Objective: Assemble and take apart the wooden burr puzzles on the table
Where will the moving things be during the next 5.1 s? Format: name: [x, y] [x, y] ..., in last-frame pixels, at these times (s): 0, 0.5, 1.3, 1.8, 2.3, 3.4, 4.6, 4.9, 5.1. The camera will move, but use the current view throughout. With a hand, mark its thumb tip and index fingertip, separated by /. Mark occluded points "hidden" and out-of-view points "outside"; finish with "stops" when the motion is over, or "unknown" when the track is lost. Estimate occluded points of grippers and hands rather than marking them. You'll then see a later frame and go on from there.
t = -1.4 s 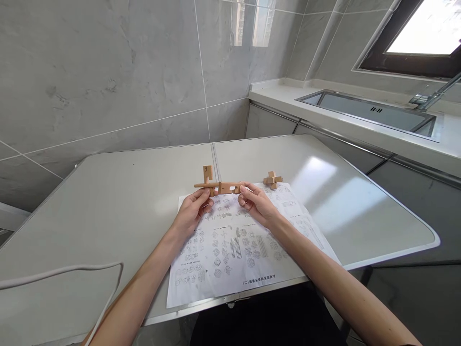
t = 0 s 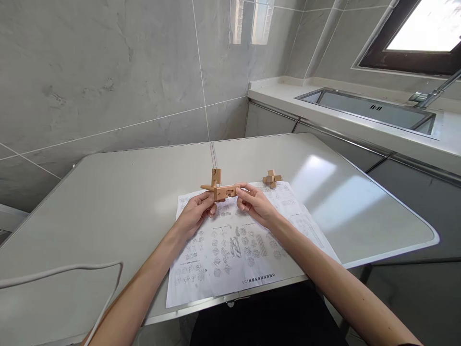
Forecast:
notched wooden slat marked 1: [227, 192] [223, 197] [222, 196] [226, 186] [249, 175] [257, 176] stops
notched wooden slat marked 2: [216, 183] [226, 191] [227, 195] [229, 189] [250, 176] [257, 177] stops
slotted wooden slat: [210, 187] [231, 195] [230, 195] [231, 186] [251, 175] [260, 176] [254, 177] stops
left hand: [218, 194]/[223, 199] [231, 205]/[237, 208] [231, 210]/[229, 218] [225, 201]/[224, 214] [227, 203]/[219, 213] [226, 203]/[220, 213] [218, 198]/[213, 207] stops
right hand: [236, 189]/[234, 190] [231, 195]/[231, 194] [234, 194]/[233, 195] [235, 189]/[237, 198] [246, 181]/[251, 183] [248, 178]/[250, 180] [223, 202]/[226, 205] stops

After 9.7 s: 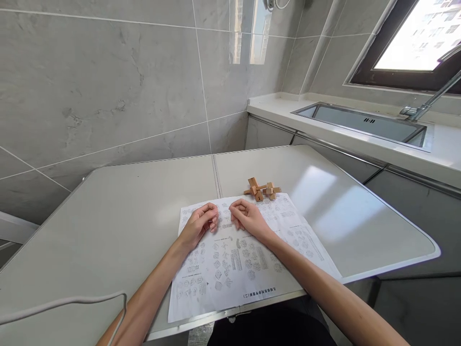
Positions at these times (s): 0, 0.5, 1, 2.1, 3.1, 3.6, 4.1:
small light wooden burr puzzle: [271, 191] [270, 188] [270, 189] [224, 210] stops
left hand: [220, 211]/[215, 216] [220, 211]/[214, 217] [219, 210]/[212, 217] [224, 217]/[233, 210] [229, 218]/[223, 200] [228, 219]/[222, 205] [230, 222]/[224, 209]
right hand: [228, 207]/[232, 212] [267, 185]/[264, 197] [270, 183]/[266, 192] [220, 223]/[227, 232] [226, 214]/[224, 210] [225, 215]/[225, 212] [228, 212]/[225, 210]

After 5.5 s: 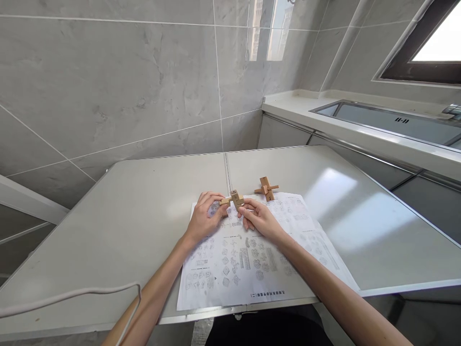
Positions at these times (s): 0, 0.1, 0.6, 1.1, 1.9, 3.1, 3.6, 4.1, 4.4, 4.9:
small light wooden burr puzzle: [233, 201] [233, 201] [234, 204] [222, 204] [225, 208] [229, 213] [218, 209] [210, 206] [201, 204] [201, 204]
left hand: [227, 205]/[228, 204] [227, 204]/[227, 204] [228, 205]/[229, 206] [214, 201]/[211, 204] [219, 217]/[214, 221] [240, 228]/[236, 203] [227, 212]/[225, 201] [220, 206]/[215, 194] [231, 211]/[230, 202] [236, 217]/[239, 210]
right hand: [239, 207]/[235, 206] [238, 208]/[236, 206] [238, 213]/[236, 218] [238, 210]/[242, 211] [244, 213]/[248, 215] [235, 216]/[240, 217] [238, 212]/[237, 216] [257, 190]/[251, 199] [266, 185]/[259, 192] [262, 188]/[262, 196]

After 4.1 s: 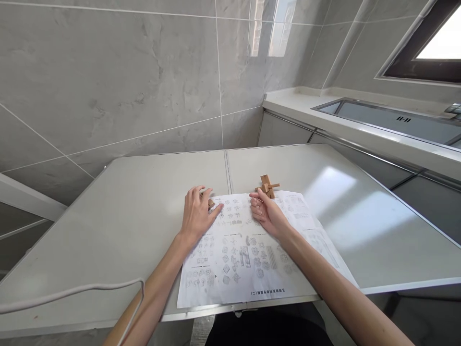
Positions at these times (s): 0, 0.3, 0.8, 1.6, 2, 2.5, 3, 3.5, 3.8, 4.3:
notched wooden slat marked 1: [267, 185] [267, 184] [270, 184] [242, 214] [236, 209] [236, 206] [239, 211] stops
notched wooden slat marked 2: [267, 186] [267, 185] [270, 184] [240, 216] [236, 211] [237, 209] [241, 214] stops
slotted wooden slat: [269, 186] [269, 185] [270, 182] [241, 211] [236, 205] [239, 204] [242, 211] [244, 211] [244, 213] [243, 209]
left hand: [220, 204]/[214, 191] [231, 209]/[230, 199] [236, 216]/[239, 208] [244, 243]/[245, 200] [244, 232]/[236, 196] [249, 231]/[236, 193] [251, 243]/[241, 198] [253, 242]/[243, 198] [252, 246]/[242, 199] [253, 238]/[240, 197]
right hand: [257, 188]/[251, 197] [266, 183]/[259, 190] [262, 186]/[263, 194] [251, 223]/[262, 223] [244, 207]/[244, 218] [243, 203]/[250, 218] [246, 210]/[259, 226] [247, 211]/[247, 225] [247, 212]/[246, 226] [247, 216]/[242, 213]

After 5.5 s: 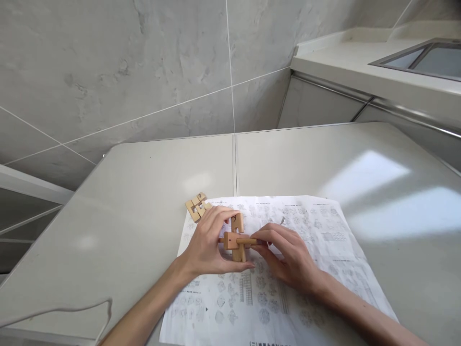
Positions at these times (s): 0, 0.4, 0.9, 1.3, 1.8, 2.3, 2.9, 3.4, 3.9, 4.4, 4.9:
notched wooden slat marked 1: [232, 240] [232, 242] [235, 243] [251, 227] [252, 212] [251, 217] [253, 220] [247, 219] stops
notched wooden slat marked 2: [238, 238] [237, 235] [238, 234] [231, 226] [230, 221] [236, 228] [242, 238] [251, 256] [256, 248] stops
slotted wooden slat: [243, 241] [243, 241] [244, 242] [227, 229] [230, 223] [237, 230] [245, 242] [255, 263] [263, 258] [265, 269] [262, 275]
left hand: [256, 269]/[245, 215] [254, 266]/[241, 210] [256, 272]/[242, 212] [250, 253]/[232, 202] [246, 246]/[224, 200] [253, 257]/[237, 209] [256, 273]/[246, 230] [259, 284]/[256, 249] [259, 281]/[257, 249] [260, 287]/[270, 270] [258, 278]/[267, 275]
right hand: [256, 241]/[251, 244] [251, 247]/[245, 229] [250, 245]/[242, 234] [260, 232]/[253, 221] [263, 221]/[258, 211] [260, 224]/[255, 216] [259, 225]/[253, 217] [253, 241]/[242, 237] [260, 237]/[258, 243] [259, 237]/[258, 244] [259, 231]/[261, 242]

